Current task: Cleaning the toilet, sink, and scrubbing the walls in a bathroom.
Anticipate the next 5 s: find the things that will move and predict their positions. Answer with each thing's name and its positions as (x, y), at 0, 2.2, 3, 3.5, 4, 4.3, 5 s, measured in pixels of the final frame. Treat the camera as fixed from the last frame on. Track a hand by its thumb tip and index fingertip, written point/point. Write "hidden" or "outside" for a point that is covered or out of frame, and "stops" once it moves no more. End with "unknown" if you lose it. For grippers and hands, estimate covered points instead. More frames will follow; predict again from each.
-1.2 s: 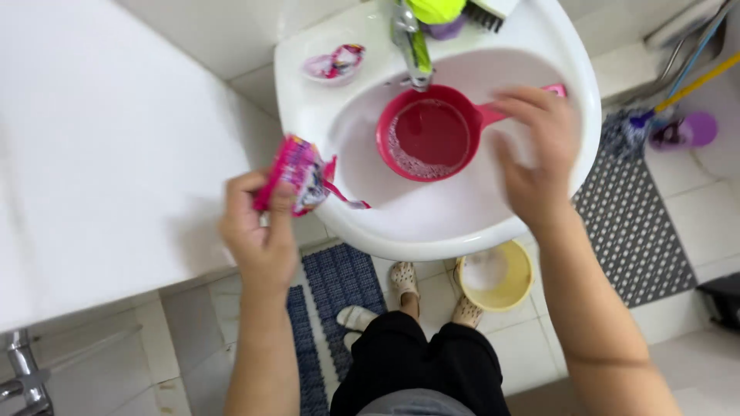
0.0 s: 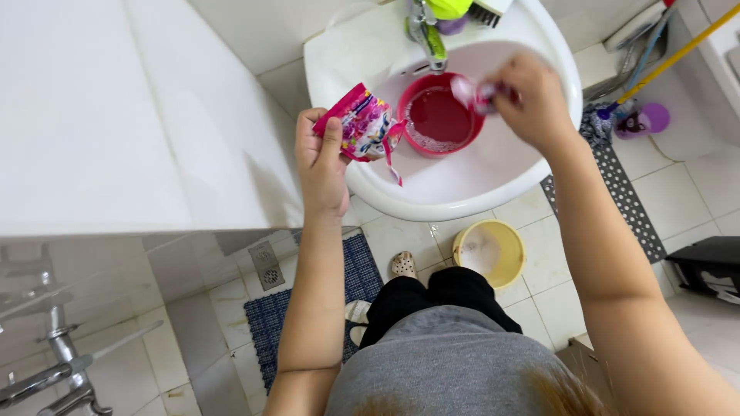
torn pink detergent sachet with dangling strip: (360, 125) (381, 18) (387, 75) (428, 252) (424, 261) (425, 221) (434, 201)
crumpled pink and white wrapper: (474, 95) hidden hidden (489, 134) stops
clear plastic tub: hidden hidden hidden (373, 243) (402, 248) (410, 213) (420, 191)
left hand: (329, 119)/(334, 122) (364, 0)/(358, 2) (370, 103)/(375, 90) (403, 279)/(400, 251) (392, 283)/(387, 261) (366, 204)/(355, 200) (345, 159)/(335, 155)
right hand: (496, 95)/(482, 85) (492, 112)/(489, 103) (377, 81)/(371, 74) (427, 255)/(406, 228) (424, 264)/(415, 259) (430, 226)/(421, 226) (438, 208)/(432, 205)

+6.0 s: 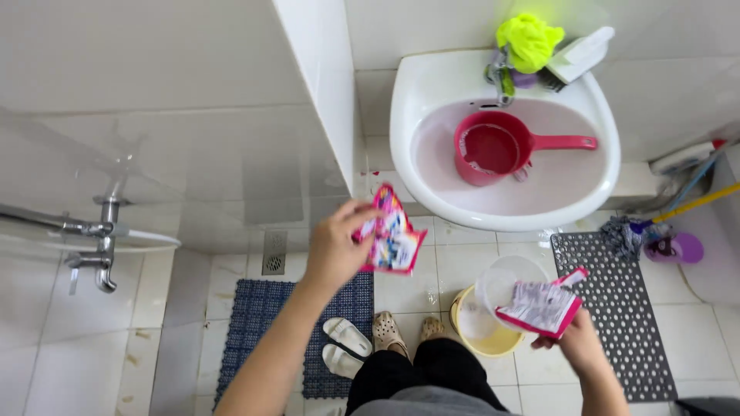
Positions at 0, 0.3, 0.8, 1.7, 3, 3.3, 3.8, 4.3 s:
torn pink detergent sachet with dangling strip: (539, 307) (577, 252) (578, 201) (553, 191) (483, 93) (484, 107) (484, 126) (484, 142)
clear plastic tub: (512, 291) (548, 228) (550, 182) (517, 179) hidden hidden hidden (469, 132)
pink Surf detergent sachet: (394, 246) (443, 118) (453, 72) (570, 99) (457, 66) (436, 65) (446, 62) (474, 103)
pink Surf detergent sachet: (386, 211) (449, 66) (501, 13) stops
pink Surf detergent sachet: (372, 226) (434, 83) (422, 20) outside stops
left hand: (376, 233)/(385, 216) (422, 89)/(444, 65) (425, 59)/(432, 17) (581, 63)/(557, 72) (459, 60)/(468, 53) (436, 74)/(442, 56) (450, 63)/(458, 49) (486, 81)/(473, 87)
right hand: (548, 314)/(536, 309) (582, 257)/(570, 252) (580, 207)/(569, 205) (553, 197)/(544, 192) (495, 52)/(493, 41) (478, 60)/(477, 21) (483, 66)/(486, 35) (490, 139)/(480, 133)

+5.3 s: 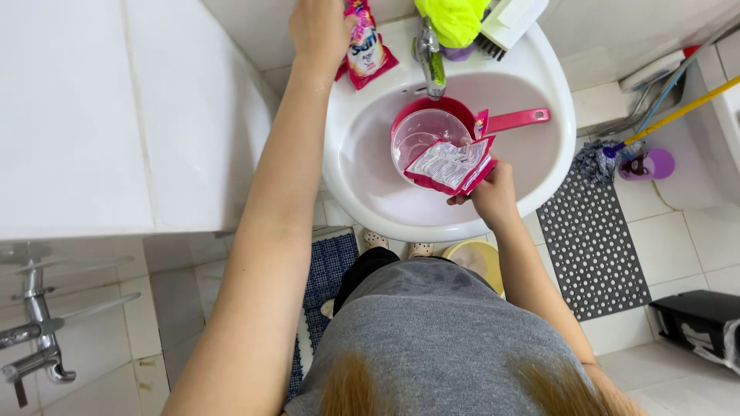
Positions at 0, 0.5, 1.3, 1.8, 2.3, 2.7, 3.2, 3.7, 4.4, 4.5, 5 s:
torn pink detergent sachet with dangling strip: (447, 165) (455, 167) (472, 163) (480, 167) (455, 169) (462, 168) (461, 174) stops
clear plastic tub: (430, 142) (439, 143) (434, 126) (437, 134) (439, 142) (447, 141) (446, 149) stops
pink Surf detergent sachet: (457, 170) (464, 172) (474, 164) (482, 166) (459, 168) (465, 167) (463, 173) stops
pink Surf detergent sachet: (367, 49) (399, 70) (470, 156) (478, 160) (458, 162) (464, 161) (463, 167) stops
pink Surf detergent sachet: (328, 39) (328, 39) (328, 39) (328, 39) (333, 42) (322, 36) (352, 37) (358, 56) (372, 83) (368, 88) (359, 59)
left hand: (352, 13)/outside (378, 2)/(370, 9) (479, 165)/(457, 120) (482, 160)/(454, 125) (302, 15)/(296, 26) outside/(297, 6) (364, 74)/(339, 35) (338, 50)/(338, 29) (371, 88)/(359, 65) (364, 86)/(352, 71) (349, 21)/(349, 24)
right hand: (464, 173)/(458, 146) (474, 172)/(464, 167) (467, 168)/(460, 170) (475, 164)/(471, 164) (467, 174)/(465, 162) (474, 175)/(471, 166) (471, 181)/(474, 156) (472, 178)/(470, 167) (476, 182)/(482, 157) (477, 182)/(483, 156) (477, 182)/(488, 151)

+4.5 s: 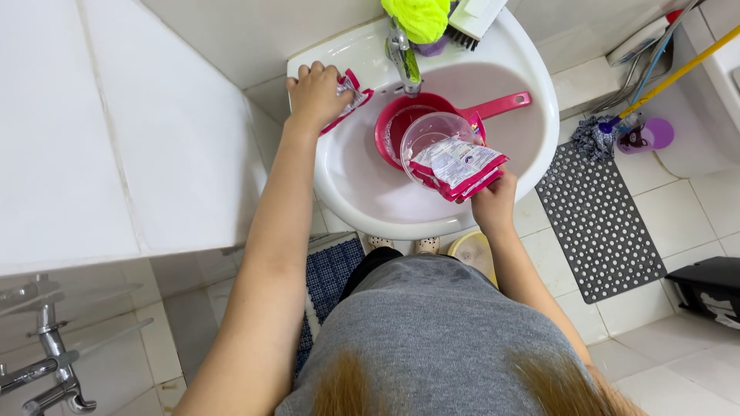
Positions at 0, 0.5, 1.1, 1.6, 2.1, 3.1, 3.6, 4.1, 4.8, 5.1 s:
pink Surf detergent sachet: (348, 97) (336, 69) (295, 25) (326, 49) (318, 59) (331, 66) (338, 69) (340, 79) (336, 94) (329, 62)
left hand: (348, 94)/(336, 81) (326, 34)/(327, 37) outside (323, 85)/(322, 60) (336, 102)/(326, 74) (320, 88)/(320, 70) (342, 95)/(334, 84) (332, 86)/(331, 68) (342, 129)/(336, 98) (332, 62)/(334, 67)

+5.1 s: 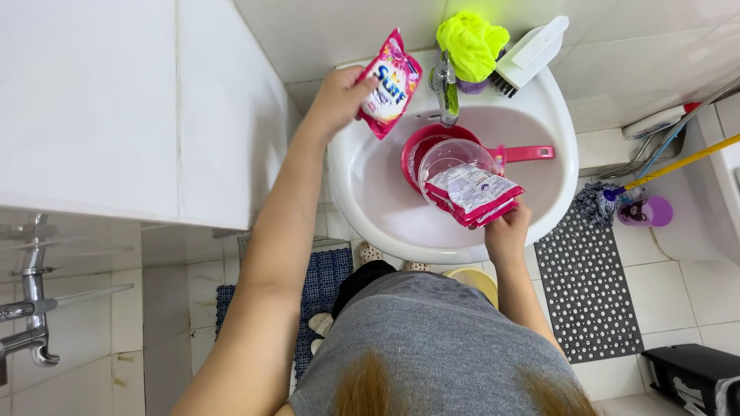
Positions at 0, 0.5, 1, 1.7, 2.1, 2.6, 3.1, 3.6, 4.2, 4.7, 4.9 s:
torn pink detergent sachet with dangling strip: (473, 195) (474, 194) (465, 194) (437, 175) (437, 165) (409, 91) (400, 80) (393, 72) (385, 65) hidden hidden
clear plastic tub: (457, 170) (458, 169) (448, 168) (416, 151) (418, 151) (392, 94) (382, 87) (379, 93) (384, 95) (379, 130) (379, 130)
pink Surf detergent sachet: (475, 194) (476, 193) (467, 193) (439, 173) (436, 160) (408, 87) (398, 78) (390, 70) (385, 66) hidden hidden
pink Surf detergent sachet: (474, 188) (475, 188) (467, 187) (438, 167) (433, 156) (406, 82) (395, 75) (386, 67) (385, 67) hidden hidden
pink Surf detergent sachet: (387, 84) (368, 90) (393, 89) (391, 73) (429, 133) (402, 72) (389, 75) (378, 66) (382, 70) (382, 122) hidden
left hand: (374, 80)/(374, 84) (356, 76)/(356, 67) (373, 90)/(381, 79) (368, 72)/(377, 52) (404, 150)/(419, 123) (372, 79)/(374, 56) (397, 116)/(375, 69) (356, 86)/(344, 76) (379, 102)/(362, 100) (322, 284)/(322, 270) (296, 342)/(299, 333)
right hand: (485, 203)/(487, 191) (487, 200)/(493, 178) (477, 200)/(476, 190) (450, 178)/(450, 154) (438, 161)/(437, 147) (414, 92)/(414, 77) (406, 96)/(412, 80) (407, 78)/(405, 58) (403, 53)/(406, 43) unknown

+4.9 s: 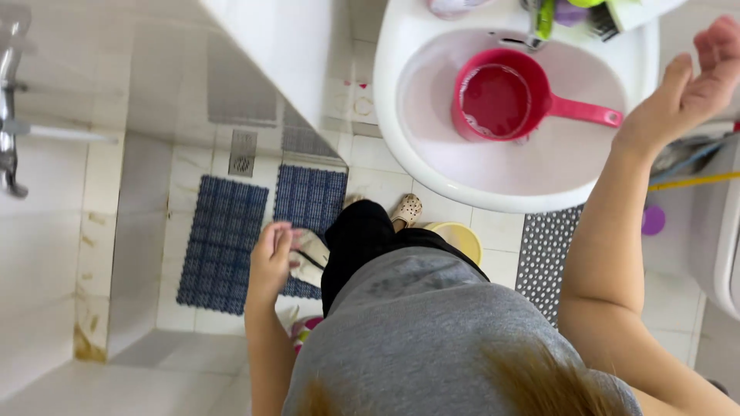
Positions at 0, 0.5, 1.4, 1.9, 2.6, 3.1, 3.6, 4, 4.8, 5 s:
crumpled pink and white wrapper: (524, 139) (524, 139) (568, 152) (504, 257) (405, 249) (421, 226) (420, 220) (471, 251) (597, 413) outside
tiny pink wrapper scrap: (363, 86) (363, 86) hidden hidden hidden hidden (347, 81) (441, 219) hidden hidden
left hand: (289, 230)/(292, 223) (305, 215)/(306, 210) (361, 264)/(358, 254) (398, 170)/(394, 154) (354, 76)/(358, 64) (354, 81)/(357, 72) (367, 93)/(369, 93) (459, 221)/(463, 220) (607, 403)/(613, 404) (628, 371)/(633, 368)
right hand: (676, 60)/(704, 29) (609, 203)/(613, 191) (554, 180)/(566, 169) (478, 260)/(494, 254) (400, 256)/(401, 248) (416, 235)/(422, 227) (412, 232)/(424, 221) (459, 252)/(471, 251) (590, 414)/(590, 414) outside

